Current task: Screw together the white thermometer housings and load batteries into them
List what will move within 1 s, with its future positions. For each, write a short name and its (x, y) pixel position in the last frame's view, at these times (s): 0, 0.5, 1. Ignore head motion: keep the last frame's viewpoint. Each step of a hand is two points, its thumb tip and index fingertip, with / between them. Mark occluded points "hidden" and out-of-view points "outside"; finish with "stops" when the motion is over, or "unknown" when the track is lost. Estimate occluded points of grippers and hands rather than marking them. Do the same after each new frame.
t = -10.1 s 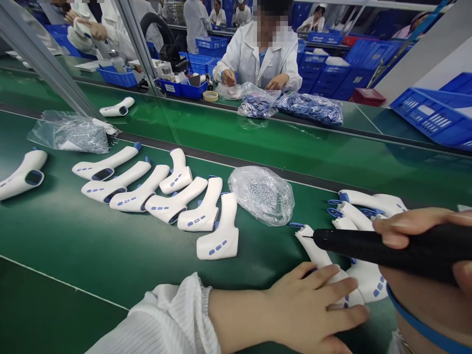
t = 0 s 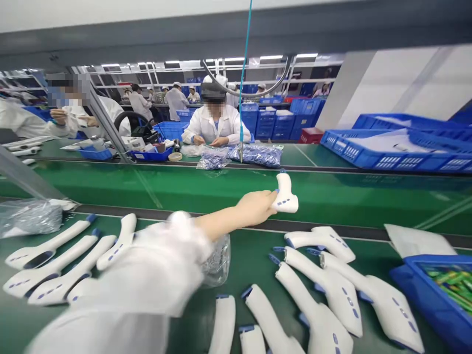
white thermometer housing: (223, 327) (223, 327) outside
white thermometer housing: (285, 196) (175, 337) (160, 350)
left hand: (270, 217)/(273, 202) outside outside

